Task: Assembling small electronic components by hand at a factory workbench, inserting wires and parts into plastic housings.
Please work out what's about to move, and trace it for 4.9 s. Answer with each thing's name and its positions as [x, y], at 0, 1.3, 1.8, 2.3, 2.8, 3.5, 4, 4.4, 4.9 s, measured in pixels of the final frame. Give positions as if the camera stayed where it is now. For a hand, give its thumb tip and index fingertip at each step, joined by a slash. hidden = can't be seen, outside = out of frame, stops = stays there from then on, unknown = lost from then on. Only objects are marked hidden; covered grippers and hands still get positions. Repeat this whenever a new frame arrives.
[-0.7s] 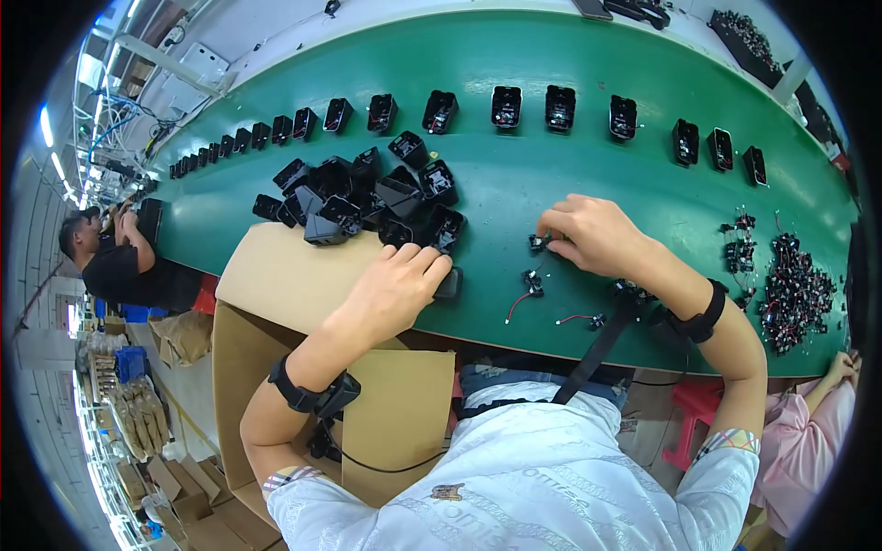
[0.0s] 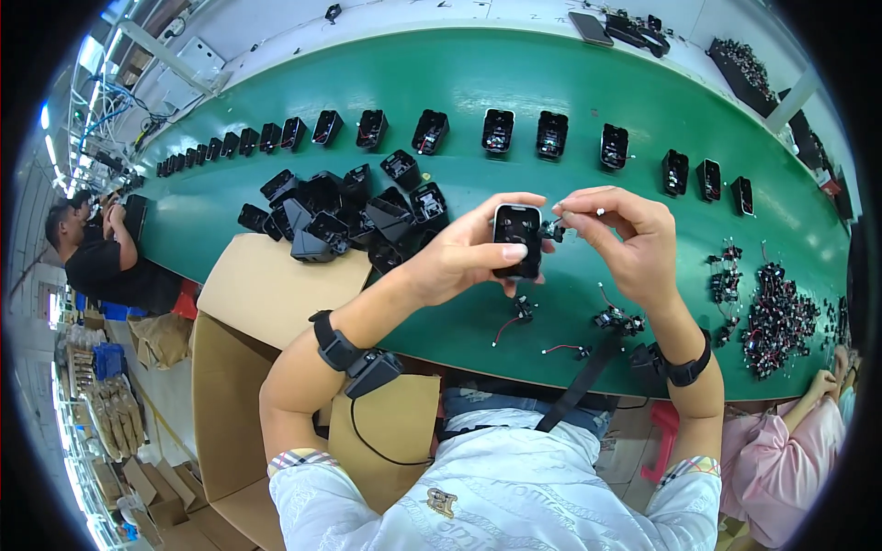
black plastic housing: [517, 241] [499, 245] [508, 255] [508, 223] [512, 232] [765, 197] [757, 207] [746, 202] [741, 199]
small wired circuit component: [554, 230] [528, 260] [518, 279] hidden hidden hidden hidden hidden hidden
left hand: [523, 248]/[540, 202] [462, 177]/[534, 253] [483, 249]/[526, 275] [510, 209]/[524, 242] [507, 200]/[512, 271] [516, 296]/[506, 289] [507, 285]/[502, 282] [504, 289]/[502, 280] [441, 231]/[429, 195]
right hand: [572, 220]/[567, 205] [544, 263]/[542, 257] [534, 280]/[531, 275] [529, 278]/[531, 236] [536, 267]/[537, 249] [764, 221]/[767, 206] [759, 228]/[760, 214] [762, 228]/[755, 208] [633, 258]/[628, 239]

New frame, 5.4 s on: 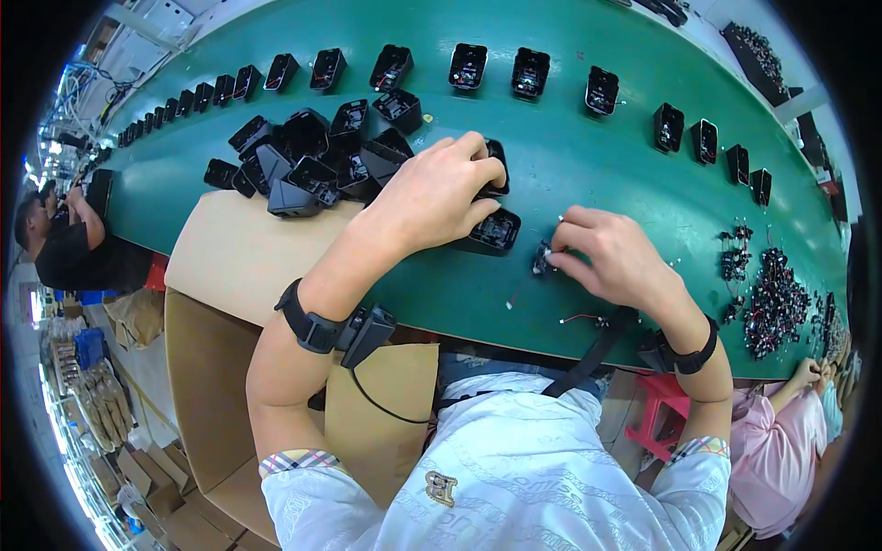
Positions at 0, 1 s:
black plastic housing: [491, 168] [536, 172]
small wired circuit component: [546, 256] [590, 172]
left hand: [488, 204]/[494, 182] [522, 207]/[521, 133]
right hand: [561, 267]/[569, 253] [603, 183]/[601, 169]

